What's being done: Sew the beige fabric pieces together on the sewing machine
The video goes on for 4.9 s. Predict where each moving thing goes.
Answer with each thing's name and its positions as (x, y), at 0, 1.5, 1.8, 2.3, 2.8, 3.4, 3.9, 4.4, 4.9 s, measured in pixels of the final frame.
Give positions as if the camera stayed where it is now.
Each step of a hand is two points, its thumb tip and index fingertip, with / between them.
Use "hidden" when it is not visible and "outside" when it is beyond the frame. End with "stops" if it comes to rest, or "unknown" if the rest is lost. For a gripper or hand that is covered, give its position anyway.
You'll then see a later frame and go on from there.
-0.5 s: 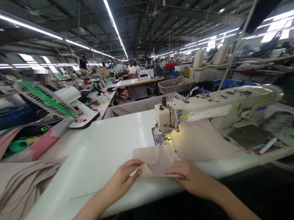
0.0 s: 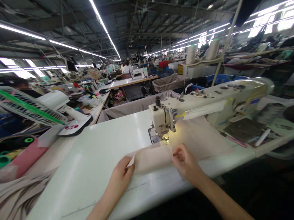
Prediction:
beige fabric piece: (153, 158) (150, 158) (149, 159) (148, 162) (149, 161) (156, 149) (156, 144) (156, 144) (154, 137)
left hand: (134, 162)/(135, 166) (135, 158)/(133, 164) (133, 156)/(131, 161) (129, 162)/(127, 166) (130, 163)/(132, 160) (157, 139)/(154, 134) (157, 134)/(158, 128) (158, 134)/(158, 130) (165, 152)/(166, 153)
right hand: (172, 157)/(175, 155) (165, 152)/(161, 153) (165, 152)/(162, 155) (165, 154)/(163, 155) (164, 153)/(163, 156) (167, 157)/(165, 154) (167, 155)/(165, 152) stops

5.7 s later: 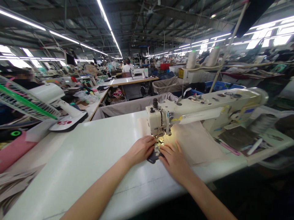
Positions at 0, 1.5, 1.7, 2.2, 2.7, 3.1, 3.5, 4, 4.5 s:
beige fabric piece: (145, 133) (137, 160) (138, 160) (138, 159) (139, 159) (138, 149) (136, 144) (136, 144) (142, 162)
left hand: (154, 146)/(158, 143) (156, 156)/(159, 157) (156, 153)/(160, 151) (156, 152)/(160, 150) (161, 165)/(164, 161) (158, 151)/(159, 150) (155, 146)/(159, 143) (153, 143)/(158, 144) (125, 150)/(127, 151)
right hand: (161, 155)/(158, 151) (161, 160)/(159, 158) (161, 159)/(159, 157) (161, 158)/(159, 155) (164, 162)/(160, 158) (160, 151)/(158, 149) (161, 153)/(158, 150) (161, 153)/(158, 151) (173, 162)/(161, 158)

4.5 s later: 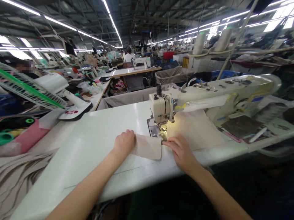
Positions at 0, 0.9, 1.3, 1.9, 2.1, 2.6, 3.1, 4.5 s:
beige fabric piece: (145, 147) (144, 148) (140, 149) (141, 140) (141, 139) (141, 139) (142, 136) (139, 128)
left hand: (129, 136)/(131, 137) (147, 143)/(149, 142) (163, 151)/(165, 143) (161, 140)/(163, 135) (161, 139)/(163, 135) (161, 140)/(162, 135) (162, 145)/(164, 145) (157, 133)/(160, 130)
right hand: (174, 147)/(163, 143) (174, 155)/(164, 154) (172, 156)/(163, 154) (170, 142)/(162, 143) (170, 142)/(162, 144) (170, 143)/(162, 143) (170, 143)/(160, 142) (169, 142)/(159, 140)

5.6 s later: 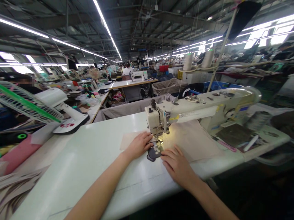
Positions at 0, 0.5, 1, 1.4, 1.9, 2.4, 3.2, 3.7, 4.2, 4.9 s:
beige fabric piece: (135, 141) (136, 138) (156, 177) (161, 175) (160, 173) (160, 165) (156, 151) (146, 137) hidden hidden
left hand: (153, 143)/(155, 139) (151, 139)/(154, 138) (156, 155)/(156, 150) (158, 151)/(157, 150) (158, 150)/(157, 149) (161, 166)/(163, 160) (157, 153)/(158, 150) (147, 156)/(153, 149) (164, 160)/(166, 159) (179, 154)/(185, 153)
right hand: (165, 161)/(160, 160) (164, 161)/(160, 160) (163, 162)/(159, 158) (163, 157)/(159, 154) (162, 157)/(159, 154) (165, 161)/(160, 158) (161, 152)/(157, 150) (193, 163)/(182, 156) (191, 158)/(189, 162) (187, 166)/(186, 145)

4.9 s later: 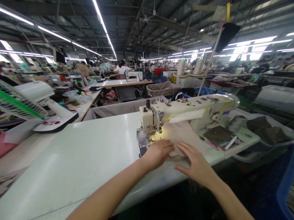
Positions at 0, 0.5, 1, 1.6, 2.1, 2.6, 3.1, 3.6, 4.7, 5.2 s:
beige fabric piece: (177, 141) (143, 173) (143, 170) (140, 158) (136, 161) (137, 160) (137, 160) (137, 162) (138, 162) (142, 150)
left hand: (170, 153)/(175, 152) (113, 199)/(126, 191) (117, 189)/(128, 187) (121, 158)/(121, 166) (121, 160)/(119, 166) (121, 158)/(117, 165) (121, 158)/(118, 165) (118, 158)/(116, 165) (120, 160)/(122, 158) (138, 141)/(136, 138)
right hand: (177, 164)/(177, 144) (172, 190)/(154, 180) (171, 184)/(155, 180) (158, 155)/(159, 145) (155, 157)/(153, 157) (155, 155)/(152, 156) (155, 154)/(152, 155) (154, 154)/(153, 158) (154, 154)/(154, 157) (153, 157)/(150, 154)

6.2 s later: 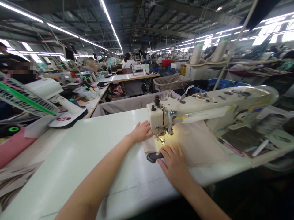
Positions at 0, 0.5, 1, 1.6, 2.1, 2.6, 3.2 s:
beige fabric piece: (152, 144) (149, 137) (148, 133) (144, 131) (138, 158) (138, 152) (136, 143)
left hand: (153, 134)/(155, 128) (157, 144)/(157, 147) (157, 149)/(161, 148) (155, 148)/(157, 144) (158, 165)/(162, 160) (157, 156)/(158, 156) (154, 144)/(158, 141)
right hand: (159, 157)/(159, 153) (160, 156)/(158, 152) (159, 152)/(157, 147) (162, 155)/(158, 150) (165, 160)/(161, 158) (162, 153)/(160, 152) (161, 154)/(159, 152)

